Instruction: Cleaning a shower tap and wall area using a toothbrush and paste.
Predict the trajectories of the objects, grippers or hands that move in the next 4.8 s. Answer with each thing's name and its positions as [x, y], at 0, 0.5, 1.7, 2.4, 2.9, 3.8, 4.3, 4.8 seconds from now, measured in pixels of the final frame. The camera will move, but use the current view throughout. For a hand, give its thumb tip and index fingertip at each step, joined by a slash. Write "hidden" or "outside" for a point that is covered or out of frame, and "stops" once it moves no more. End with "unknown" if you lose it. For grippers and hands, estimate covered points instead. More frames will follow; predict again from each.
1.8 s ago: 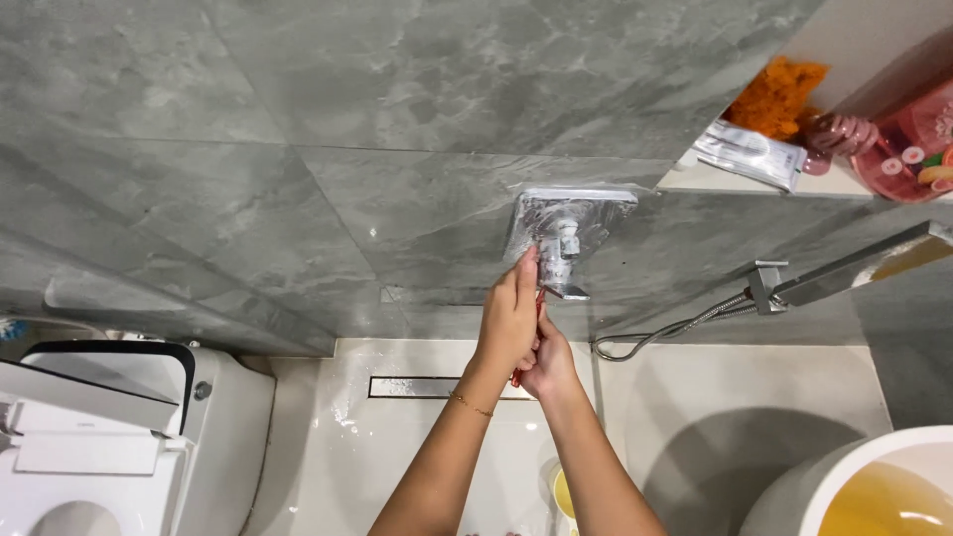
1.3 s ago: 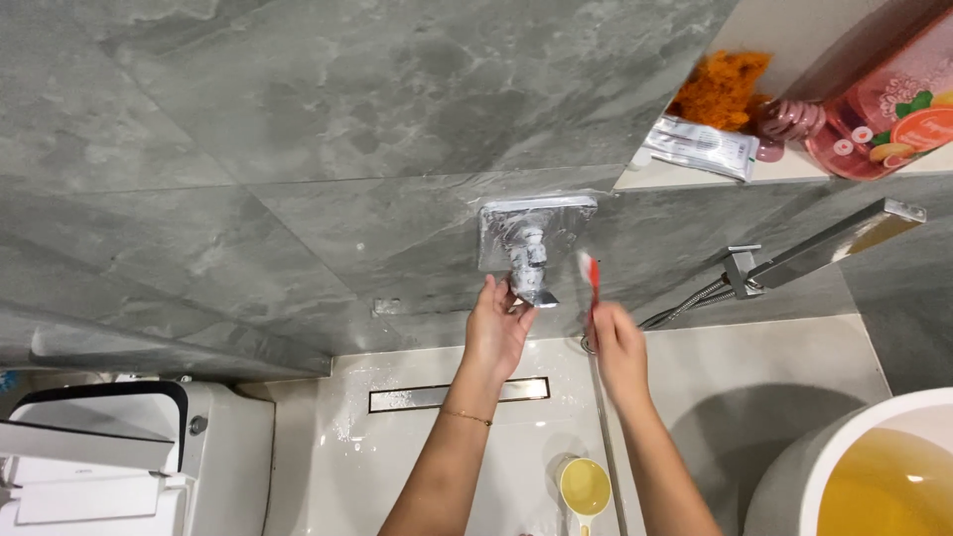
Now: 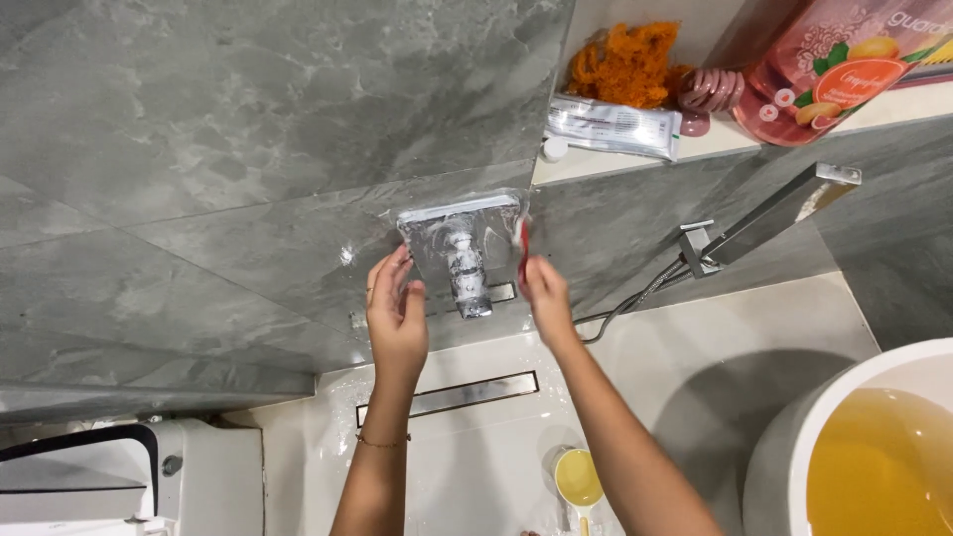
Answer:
red toothbrush: [524, 256] [516, 286] [387, 319] [556, 251] [528, 317] [497, 284] [507, 284] [505, 303]
chrome shower tap lever: [475, 307] [475, 307] [475, 307] [475, 307] [465, 297] [459, 272] [463, 274] [458, 285]
left hand: [416, 281]/[406, 248] [412, 279]/[400, 246] [398, 309]/[393, 285] [439, 291]/[430, 267] [445, 282]/[460, 280] [423, 287]/[467, 275] [413, 290]/[461, 281] [414, 284]/[460, 279]
right hand: [530, 261]/[522, 280] [523, 286]/[514, 303] [382, 336]/[371, 349] [571, 260]/[567, 257] [544, 309]/[550, 305] [530, 292]/[519, 294] [537, 291]/[529, 298] [539, 300]/[533, 306]

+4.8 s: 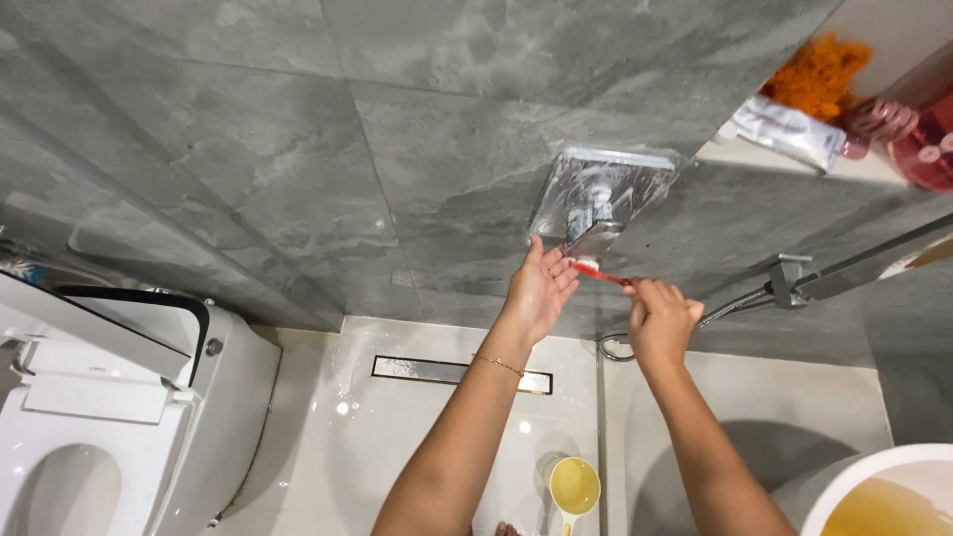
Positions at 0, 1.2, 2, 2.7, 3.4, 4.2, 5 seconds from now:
red toothbrush: [610, 278] [594, 276] [632, 252] [637, 257] [626, 269] [633, 275] [616, 239]
chrome shower tap lever: [591, 241] [589, 238] [592, 241] [591, 247] [590, 235] [589, 267] [608, 263]
left hand: [532, 235]/[564, 248] [532, 231]/[576, 241] [534, 234]/[568, 245] [544, 237]/[576, 251] [568, 239]/[572, 229] [606, 279]/[613, 261] [568, 266]/[568, 242]
right hand: [646, 284]/[638, 288] [620, 281]/[617, 281] [640, 279]/[635, 279] [649, 277]/[647, 280] [645, 278]/[647, 280] [661, 279]/[650, 294] [634, 237]/[645, 245]

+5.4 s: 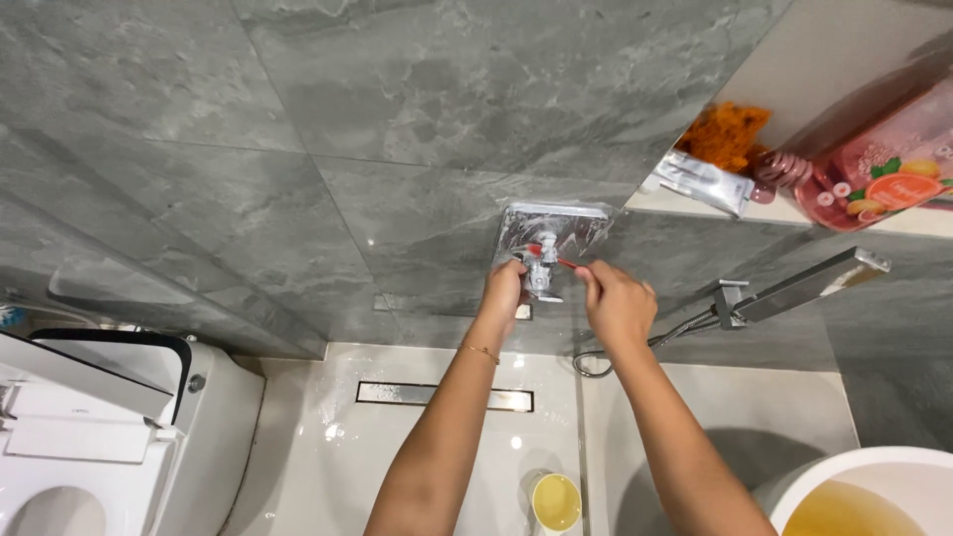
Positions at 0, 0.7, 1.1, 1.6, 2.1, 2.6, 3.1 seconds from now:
red toothbrush: [563, 262] [603, 213] [579, 215] [579, 290] [582, 309] [612, 238] [583, 267]
left hand: [522, 265]/[532, 265] [516, 266]/[514, 231] [501, 250]/[492, 209] [488, 291]/[490, 257] [497, 287]/[496, 265] [514, 281]/[516, 255] [516, 289]/[515, 262]
right hand: [590, 265]/[597, 274] [615, 216]/[627, 218] [593, 222]/[608, 227] [584, 291]/[572, 304] [584, 318]/[577, 318] [625, 254]/[620, 253] [606, 269]/[606, 271]

